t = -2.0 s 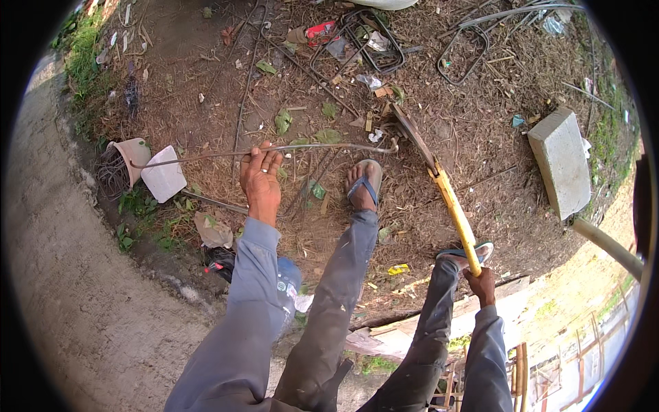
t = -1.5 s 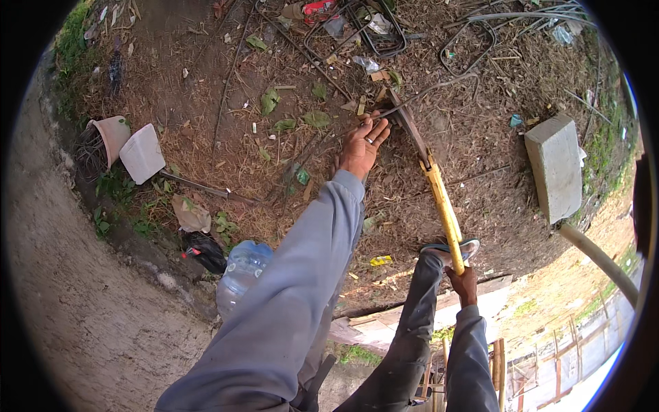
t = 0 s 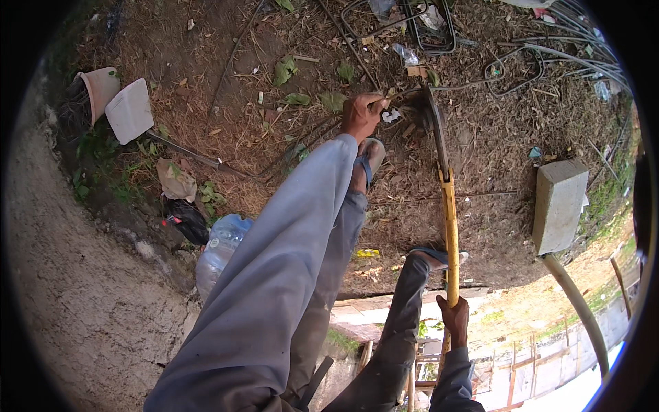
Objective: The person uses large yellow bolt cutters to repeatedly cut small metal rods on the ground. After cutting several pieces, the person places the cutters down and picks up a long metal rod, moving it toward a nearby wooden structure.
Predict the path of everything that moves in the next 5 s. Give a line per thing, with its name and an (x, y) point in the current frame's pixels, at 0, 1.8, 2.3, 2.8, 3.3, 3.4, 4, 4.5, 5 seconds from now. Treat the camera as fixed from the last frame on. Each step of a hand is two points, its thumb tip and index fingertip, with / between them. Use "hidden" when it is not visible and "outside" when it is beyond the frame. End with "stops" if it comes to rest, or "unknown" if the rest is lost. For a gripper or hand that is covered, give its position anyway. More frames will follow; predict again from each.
large yellow bolt cutters: (449, 201) (458, 207) (461, 204) (459, 208) (456, 209) (456, 209) (457, 241) (457, 305) (452, 297)
curved metal rod with hooked end: (407, 92) (415, 104) (418, 100) (425, 101) (453, 97) (453, 97) (453, 97) hidden hidden
left hand: (386, 101)/(381, 96) (407, 106)/(404, 103) (409, 106)/(408, 103) (410, 110)/(406, 101) (479, 254)/(461, 241) (481, 260)/(465, 249) (466, 252)/(454, 245) (444, 219)/(440, 223) (435, 189)/(428, 200)
right hand: (439, 299)/(447, 306) (452, 358)/(468, 332) (448, 354)/(467, 333) (452, 331)/(463, 315) (448, 328)/(467, 306) (449, 330)/(469, 308) outside (435, 401)/(438, 399) (443, 378)/(446, 376)

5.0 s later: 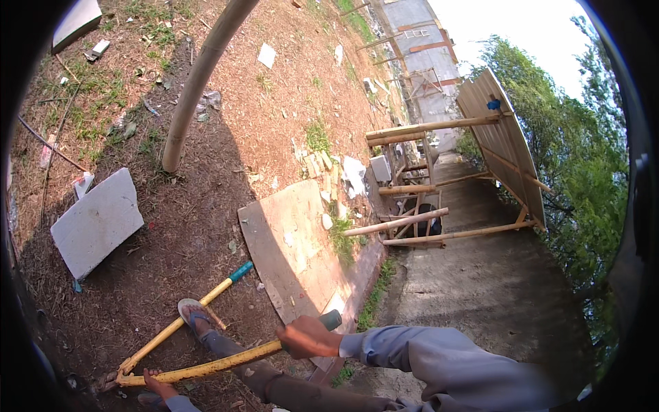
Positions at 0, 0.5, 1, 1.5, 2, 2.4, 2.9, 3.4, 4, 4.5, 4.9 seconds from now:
large yellow bolt cutters: (191, 366) (192, 355) (189, 347) (189, 349) (185, 348) (183, 345) (174, 350) (161, 353) (158, 337) (156, 326) (159, 320)
curved metal rod with hooked end: (90, 371) (90, 371) (90, 371) (90, 371) (90, 371) (90, 371) (90, 371) (90, 371) (90, 371) (90, 371) (80, 358)
left hand: (140, 368)/(147, 374) (142, 366)/(149, 371) (140, 364)/(146, 370) (143, 365)/(149, 371) (147, 362)/(153, 367) (149, 359)/(154, 362) (154, 358)/(154, 359) (155, 347)/(155, 347) outside outside (90, 371)/(85, 372)
right hand: (291, 345)/(292, 337) (284, 325)/(282, 317) (277, 315)/(274, 307) (274, 313)/(272, 306) (271, 308)/(269, 301) (268, 304)/(265, 296) (267, 300)/(262, 290) (255, 288)/(248, 275) (235, 295)/(234, 281) (242, 296)/(244, 284) (246, 293)/(248, 285)

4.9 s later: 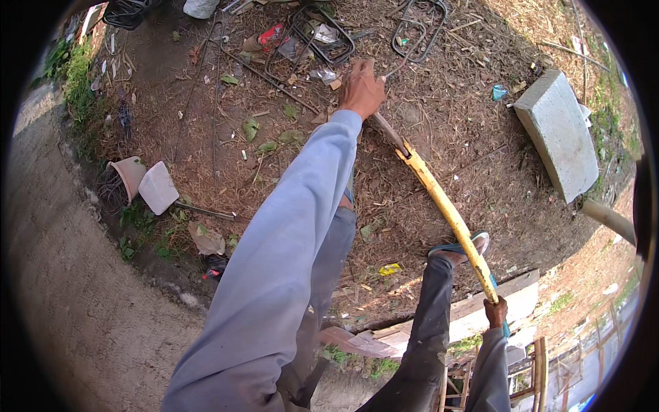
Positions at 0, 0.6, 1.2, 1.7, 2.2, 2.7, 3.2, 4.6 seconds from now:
large yellow bolt cutters: (429, 182) (424, 182) (439, 191) (453, 197) (451, 192) (457, 191) (456, 188) (462, 187)
curved metal rod with hooked end: (396, 68) outside hidden hidden hidden hidden hidden hidden
short metal rod with hooked end: (271, 82) (271, 82) (271, 82) (255, 82) (244, 158) (267, 220) (279, 228) (283, 184)
left hand: (379, 82)/(367, 69) outside (284, 96)/(283, 104) (281, 103)/(276, 102) (254, 203)/(251, 198) (268, 253)/(266, 246) (278, 257)/(277, 252) (264, 227)/(268, 225)
right hand: (487, 301)/(493, 301) (487, 304)/(492, 305) (490, 312)/(496, 311) (492, 317)/(506, 311) (494, 315)/(501, 314) (494, 317)/(502, 315) (493, 315)/(504, 313) (498, 317)/(505, 317)

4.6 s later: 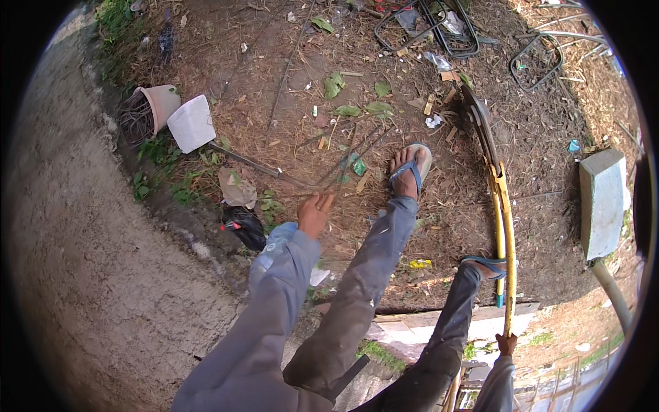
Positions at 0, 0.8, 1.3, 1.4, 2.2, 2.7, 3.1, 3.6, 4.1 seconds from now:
large yellow bolt cutters: (504, 206) (513, 220) (509, 217) (505, 215) (488, 205) (483, 201) (486, 201) (494, 200) (503, 206)
long thin metal rod: (287, 64) (294, 47) (305, 65) (311, 76) (498, 183) (469, 149) (480, 56) (441, 91) (434, 92)
left hand: (315, 194)/(319, 192) (294, 81)/(285, 80) (304, 88)/(300, 84) (310, 90)/(310, 88) (493, 176)/(472, 159) (446, 142)/(445, 130) (473, 72)/(462, 63) (426, 98)/(428, 89) (423, 97)/(422, 87)

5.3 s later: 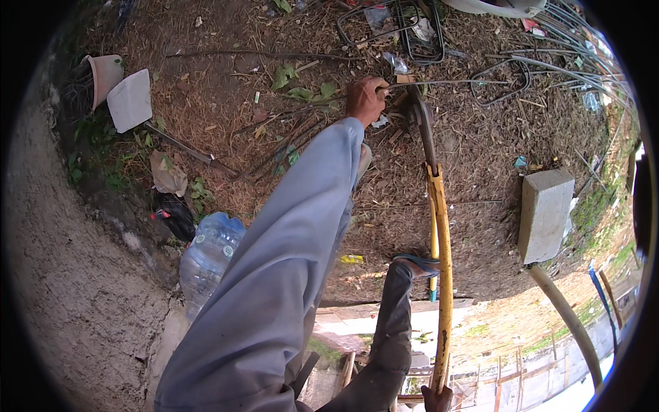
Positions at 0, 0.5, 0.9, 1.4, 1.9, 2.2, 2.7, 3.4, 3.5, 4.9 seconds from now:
large yellow bolt cutters: (441, 211) (448, 217) (450, 216) (444, 212) (440, 213) (428, 209) (419, 232) (417, 223) (417, 223) (396, 185)
long thin metal rod: (387, 87) (397, 94) (401, 102) (400, 100) (401, 101) (444, 92) stops
left hand: (386, 91)/(384, 88) (387, 99)/(391, 90) (399, 109)/(398, 98) (398, 106)/(398, 99) (395, 106)/(394, 99) (433, 189)/(415, 175) (435, 236)/(429, 242) (432, 223)/(423, 224) (433, 223)/(423, 223) (324, 136)/(304, 143)
right hand: (423, 383)/(433, 383) (422, 396)/(434, 397) (425, 400)/(438, 402) (425, 407)/(437, 409) (430, 383)/(441, 386) (421, 406)/(439, 401) (405, 384)/(413, 383) (425, 328)/(446, 321) (426, 326)/(447, 320) (421, 312)/(427, 315)

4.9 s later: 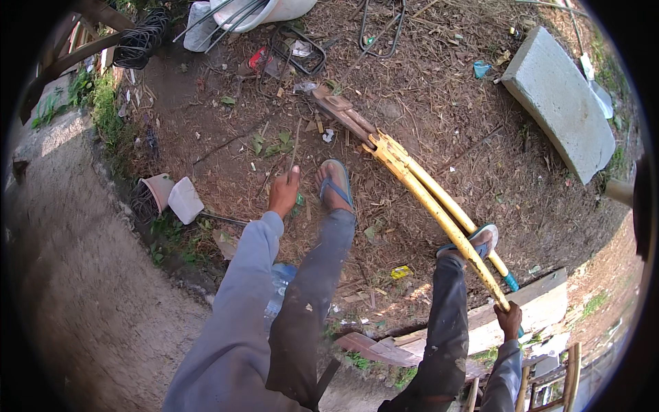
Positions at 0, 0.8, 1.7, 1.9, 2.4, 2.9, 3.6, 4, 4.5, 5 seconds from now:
large yellow bolt cutters: (414, 182) (421, 193) (456, 198) (469, 200) (459, 200) (453, 200) (453, 192) (450, 192) (446, 192) (441, 184)
long thin metal rod: (355, 64) (389, 34) hidden hidden hidden hidden hidden hidden hidden hidden
slightly bent rusty metal rod: (229, 141) (229, 141) (229, 141) (245, 132) (273, 120) (334, 148) (302, 99) (305, 101) (316, 104) (316, 103)
left hand: (294, 170)/(291, 182) (381, 50)/(373, 56) (259, 136)/(256, 132) (264, 130)/(259, 125) (315, 128)/(307, 114) (324, 160)/(322, 154) (294, 116)/(290, 125) (305, 120)/(302, 127) (315, 117)/(316, 122) (322, 120)/(324, 127)
right hand: (495, 307)/(504, 309) (495, 346)/(505, 345) (499, 359)/(512, 354) (502, 361)/(516, 356) (498, 359)/(508, 359) (499, 356)/(507, 355) (496, 365)/(503, 366) (477, 408)/(494, 407) outside outside

